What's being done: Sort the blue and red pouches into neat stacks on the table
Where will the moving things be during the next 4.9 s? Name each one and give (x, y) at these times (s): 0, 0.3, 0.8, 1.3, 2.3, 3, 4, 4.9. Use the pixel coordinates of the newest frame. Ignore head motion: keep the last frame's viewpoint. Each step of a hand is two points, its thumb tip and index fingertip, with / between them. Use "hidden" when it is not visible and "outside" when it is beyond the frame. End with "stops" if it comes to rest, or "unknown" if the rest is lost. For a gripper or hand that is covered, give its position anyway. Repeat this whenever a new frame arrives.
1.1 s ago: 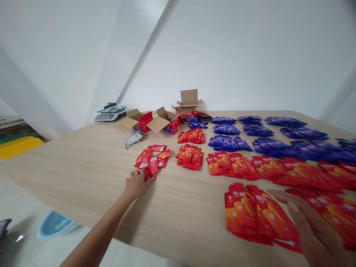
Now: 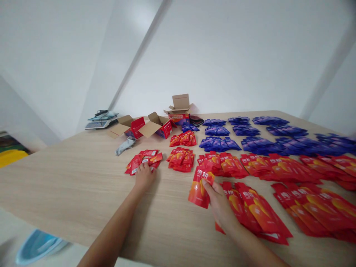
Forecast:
stack of red pouches: (201, 185) (203, 196) (191, 206) (191, 202) (192, 205) (191, 200) (193, 200) (192, 192)
red pouch: (145, 161) (141, 165) (161, 185) hidden hidden hidden hidden hidden
left hand: (154, 168)/(149, 163) (143, 176)/(145, 168) (156, 178)/(153, 178) (191, 178)/(194, 177) (151, 163)/(155, 158) (176, 180)/(177, 169) (151, 170)/(151, 171) (189, 199)/(187, 182)
right hand: (202, 181)/(199, 184) (205, 184)/(200, 181) (193, 193)/(187, 192) (192, 190)/(195, 190) (192, 192)/(188, 193) (193, 190)/(188, 182) (196, 188)/(192, 185) (191, 195)/(196, 181)

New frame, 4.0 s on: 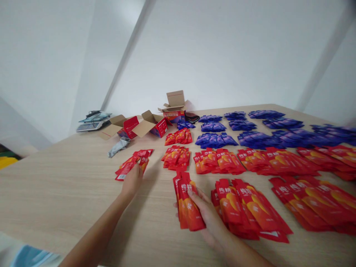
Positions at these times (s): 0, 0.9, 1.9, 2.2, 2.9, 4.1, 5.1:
stack of red pouches: (187, 202) (187, 193) (184, 202) (184, 201) (188, 200) (182, 206) (183, 197)
red pouch: (124, 172) (124, 172) (128, 169) (136, 173) hidden hidden hidden
left hand: (144, 170)/(145, 172) (183, 200)/(181, 181) (134, 171)/(124, 170) (142, 171)/(152, 171) (181, 190)/(182, 178) (128, 173)/(121, 171) (176, 178)/(170, 185)
right hand: (190, 189)/(186, 185) (185, 197)/(191, 181) (182, 200)/(185, 191) (184, 198)/(186, 192) (185, 197)/(187, 186) (180, 206)/(184, 188) (182, 199)/(184, 184)

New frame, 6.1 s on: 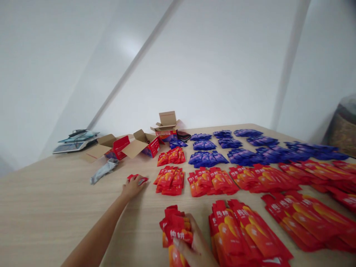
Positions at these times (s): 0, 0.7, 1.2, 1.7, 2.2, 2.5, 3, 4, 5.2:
stack of red pouches: (177, 235) (181, 245) (181, 243) (174, 246) (171, 230) (171, 228) (174, 227) (170, 243) (171, 239)
red pouch with barcode: (137, 179) (129, 216) hidden hidden hidden hidden hidden hidden hidden
left hand: (145, 182)/(142, 180) (137, 203)/(141, 196) (178, 236)/(172, 215) (168, 240)/(166, 222) (169, 220)/(165, 208) (165, 221)/(160, 206) (168, 227)/(167, 207) (169, 216)/(173, 202) outside/(167, 221)
right hand: (176, 242)/(176, 223) (180, 237)/(180, 224) (181, 238)/(181, 219) (175, 248)/(177, 220) (172, 212)/(179, 199) (177, 219)/(181, 202) (184, 218)/(185, 200) outside/(179, 228) (179, 243)/(175, 218)

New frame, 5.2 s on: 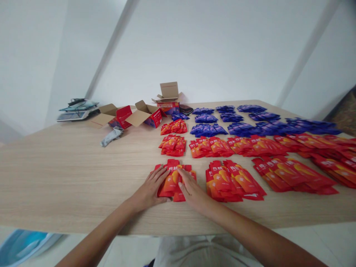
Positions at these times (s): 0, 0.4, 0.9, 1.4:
left hand: (170, 202)/(171, 171) (171, 202)/(173, 171) (175, 206)/(175, 172) (172, 169)/(173, 157)

